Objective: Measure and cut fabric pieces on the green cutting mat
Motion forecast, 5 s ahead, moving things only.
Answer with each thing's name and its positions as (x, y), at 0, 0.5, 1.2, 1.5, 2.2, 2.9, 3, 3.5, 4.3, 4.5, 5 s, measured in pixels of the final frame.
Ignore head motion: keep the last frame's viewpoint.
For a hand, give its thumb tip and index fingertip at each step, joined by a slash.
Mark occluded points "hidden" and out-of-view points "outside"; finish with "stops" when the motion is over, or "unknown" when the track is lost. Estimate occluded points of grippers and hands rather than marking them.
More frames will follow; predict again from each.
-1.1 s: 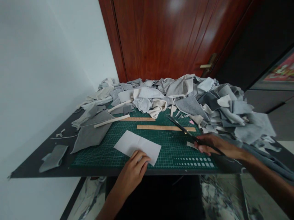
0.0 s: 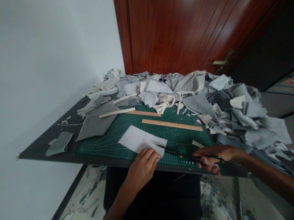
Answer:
black tailor scissors: (189, 156) (188, 157) (187, 158) (186, 157) (186, 157) (186, 157) (186, 156) (176, 155) (173, 155) stops
right hand: (204, 164)/(201, 168) (199, 167)/(200, 165) (196, 168)/(199, 166) (196, 168)/(200, 167) (195, 167)/(193, 170) (194, 169)/(200, 166) (195, 168)/(199, 166) (183, 163)/(187, 165) (179, 165)/(187, 164) stops

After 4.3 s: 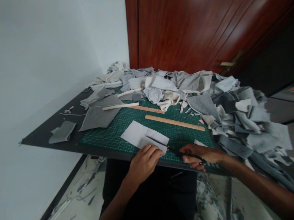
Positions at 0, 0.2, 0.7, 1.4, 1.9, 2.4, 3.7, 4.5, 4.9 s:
black tailor scissors: (175, 151) (175, 150) (175, 150) (175, 150) (168, 146) (167, 144) (165, 143) (154, 138) (153, 137)
left hand: (159, 155)/(163, 156) (159, 155)/(162, 155) (160, 155)/(162, 155) (159, 154)/(162, 155) (158, 154)/(163, 157) (155, 154)/(161, 157) (155, 153)/(161, 156) (151, 152)/(158, 155) (151, 151)/(157, 154)
right hand: (183, 161)/(189, 161) (182, 162)/(189, 159) (182, 163)/(188, 159) (182, 160)/(189, 158) (175, 157)/(182, 154) (173, 152)/(180, 152) (172, 151)/(180, 151) (159, 147)/(167, 146) (158, 145)/(165, 143)

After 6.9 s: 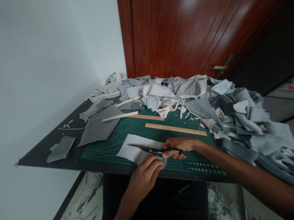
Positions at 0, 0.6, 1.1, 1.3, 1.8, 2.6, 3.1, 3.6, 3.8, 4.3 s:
black tailor scissors: (155, 150) (155, 150) (155, 150) (153, 150) (146, 149) (151, 148) (164, 117) (176, 110) (179, 109) (179, 110)
light grey fabric piece: (142, 151) (143, 153) (144, 152) (144, 152) (144, 155) (144, 159) (146, 158) (151, 147) (161, 141) (154, 133)
left hand: (160, 167)/(165, 168) (130, 160)/(134, 156) (132, 160)/(135, 158) (132, 160)/(135, 157) (131, 161)/(135, 157) (131, 161)/(135, 157) (134, 159)/(135, 143) (143, 151)/(142, 142) (153, 144)/(153, 138) (145, 130)/(143, 132)
right hand: (163, 161)/(169, 156) (163, 160)/(170, 154) (162, 160)/(171, 156) (159, 159)/(170, 156) (149, 160)/(160, 154) (160, 160)/(167, 154) (171, 124)/(171, 121) (180, 120)/(181, 114) stops

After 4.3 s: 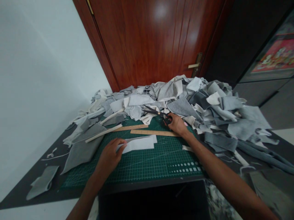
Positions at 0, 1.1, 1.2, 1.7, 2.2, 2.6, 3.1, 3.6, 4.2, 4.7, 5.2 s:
black tailor scissors: (161, 115) (160, 116) (160, 116) (160, 117) (158, 119) (158, 119) (158, 120) (162, 126) stops
light grey fabric piece: (136, 144) (147, 140) (147, 140) (146, 141) (145, 141) (146, 142) (150, 142) (148, 142) (150, 144) stops
left hand: (126, 144)/(126, 145) (136, 137)/(137, 139) (138, 137)/(138, 139) (128, 135)/(130, 133) (133, 147)/(130, 136) (134, 147)/(133, 137) (144, 149)/(144, 138) (159, 146)/(161, 137) (160, 148)/(161, 145) (162, 149)/(163, 144) (162, 148)/(163, 144)
right hand: (165, 123)/(166, 118) (166, 123)/(166, 118) (166, 123)/(166, 118) (166, 124)/(166, 119) (165, 126)/(164, 121) (165, 126)/(164, 122) (165, 126)/(164, 122) (170, 137)/(169, 128) (169, 141)/(166, 128) (168, 140)/(166, 127) (170, 137)/(168, 128)

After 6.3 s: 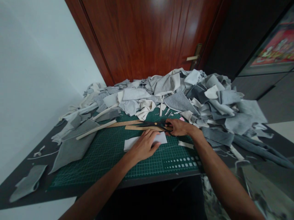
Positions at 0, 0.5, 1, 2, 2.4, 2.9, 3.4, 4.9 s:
black tailor scissors: (157, 125) (159, 118) (159, 116) (159, 113) (158, 115) (156, 118) stops
light grey fabric piece: (146, 140) (146, 140) (146, 141) (141, 148) (135, 139) (130, 136) stops
left hand: (159, 143)/(161, 136) (156, 139)/(157, 134) (156, 139)/(158, 134) (154, 134)/(154, 133) (140, 119)/(142, 121) (134, 117)/(138, 117) (137, 119)/(140, 116) (137, 119)/(136, 125)
right hand: (166, 134)/(165, 126) (170, 127)/(167, 123) (169, 124)/(166, 119) (164, 123)/(166, 117) (161, 128)/(163, 121) (160, 132)/(162, 123) (160, 133)/(162, 124) (160, 131)/(170, 129)

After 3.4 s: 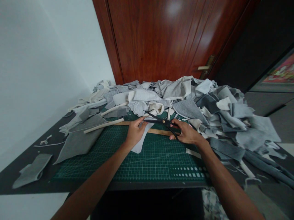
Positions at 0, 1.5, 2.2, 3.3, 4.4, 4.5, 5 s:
light grey fabric piece: (142, 136) (140, 135) (136, 133) (141, 134) (141, 134) (141, 134) (138, 135)
left hand: (148, 120)/(151, 118) (148, 119)/(146, 126) (139, 114)/(138, 120) (145, 119)/(145, 122) (146, 118)/(142, 124) (146, 118)/(141, 125) (143, 119)/(141, 122)
right hand: (168, 137)/(171, 128) (169, 135)/(178, 134) (169, 134)/(173, 129) (167, 141)/(174, 134) (167, 137)/(177, 136) (168, 136)/(177, 135) (168, 139)/(173, 133)

